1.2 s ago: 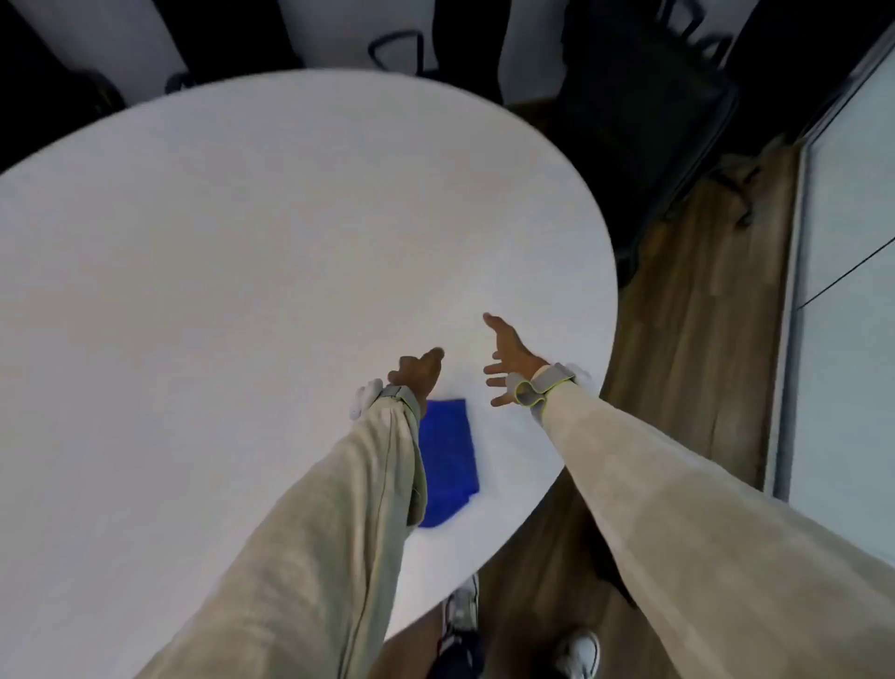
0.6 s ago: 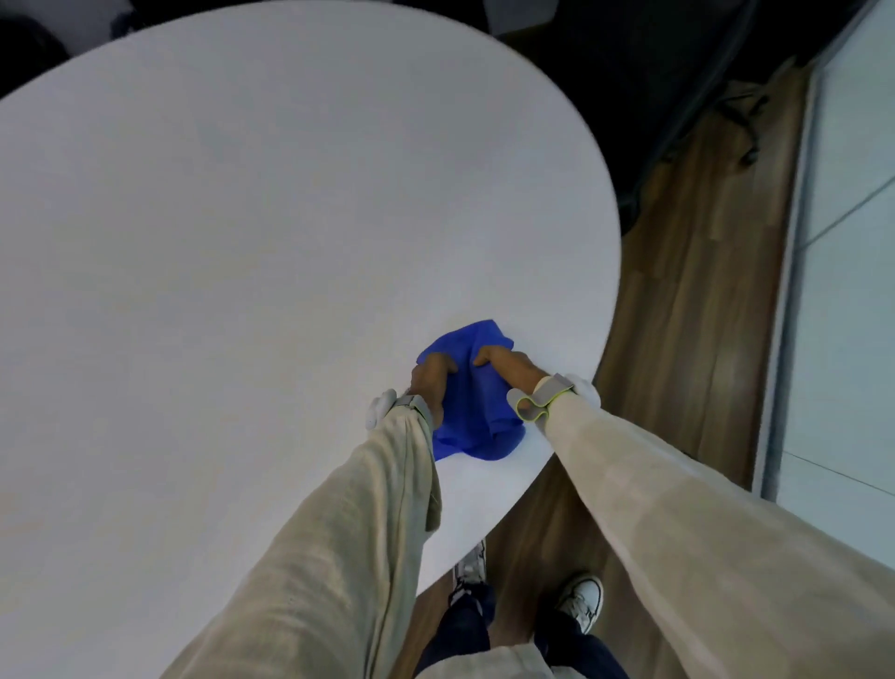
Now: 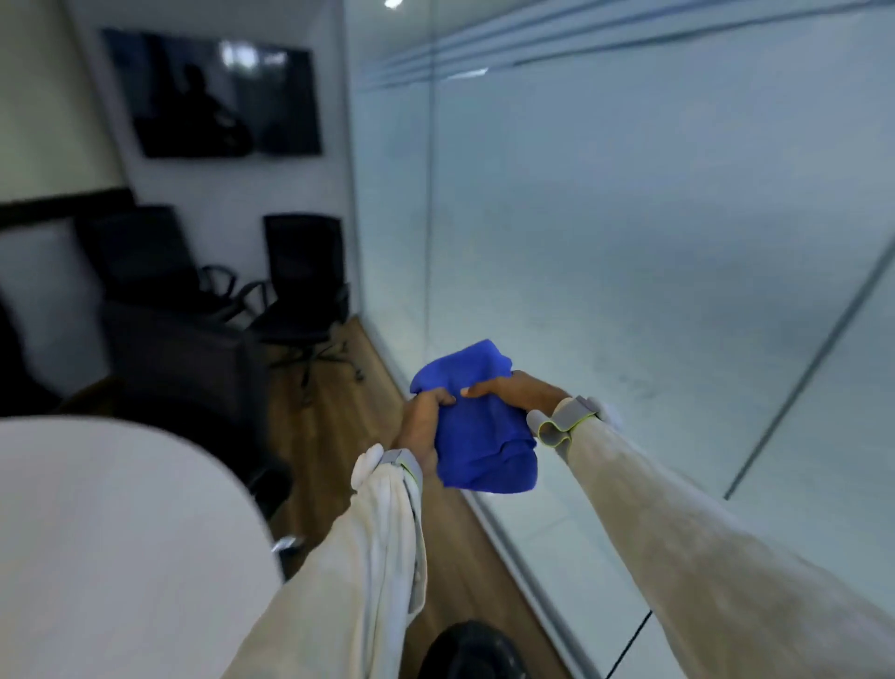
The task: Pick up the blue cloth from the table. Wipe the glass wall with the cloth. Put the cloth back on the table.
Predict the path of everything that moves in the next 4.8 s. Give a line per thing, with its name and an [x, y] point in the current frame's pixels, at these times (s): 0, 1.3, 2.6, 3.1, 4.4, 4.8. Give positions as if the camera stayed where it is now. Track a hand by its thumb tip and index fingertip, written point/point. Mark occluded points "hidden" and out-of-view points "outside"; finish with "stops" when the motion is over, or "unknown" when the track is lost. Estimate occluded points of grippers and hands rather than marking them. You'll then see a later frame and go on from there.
blue cloth: [478, 417] outside [891, 304] outside [440, 449] outside
left hand: [457, 408]/[464, 405] [839, 355]/[769, 273] [825, 355]/[771, 281] [822, 360]/[770, 280] [410, 420]/[382, 421] outside
right hand: [453, 395]/[472, 398] outside outside/[865, 322] outside [437, 428]/[445, 417] outside

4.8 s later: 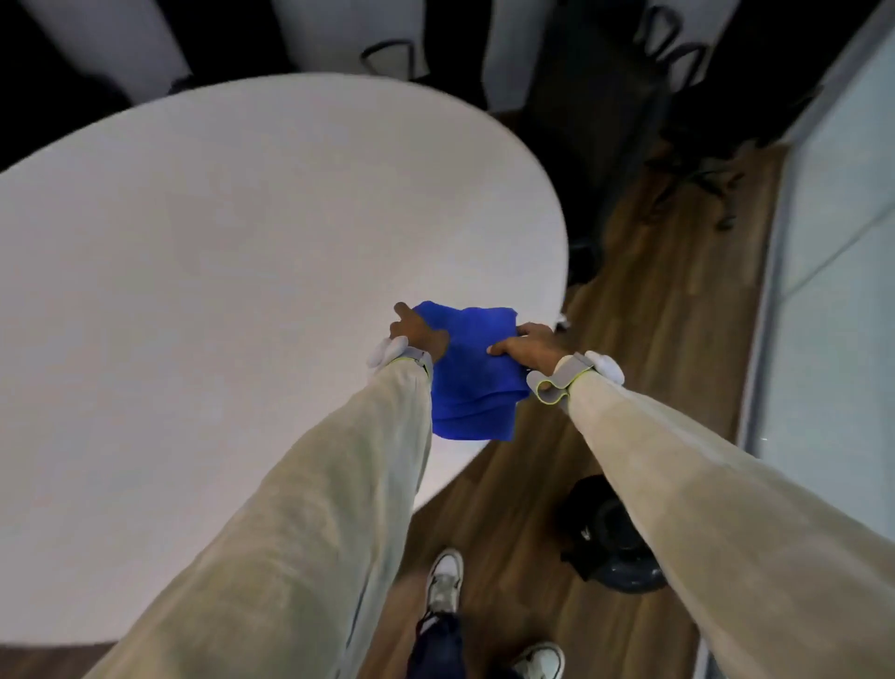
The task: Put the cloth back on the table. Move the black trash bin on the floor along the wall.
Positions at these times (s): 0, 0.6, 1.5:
blue cloth: [473, 371] [406, 388] hidden
left hand: [436, 336]/[408, 322] [374, 364]/[359, 347] [614, 496]/[588, 479]
right hand: [485, 351]/[504, 346] [426, 353]/[449, 359] [685, 524]/[688, 545]

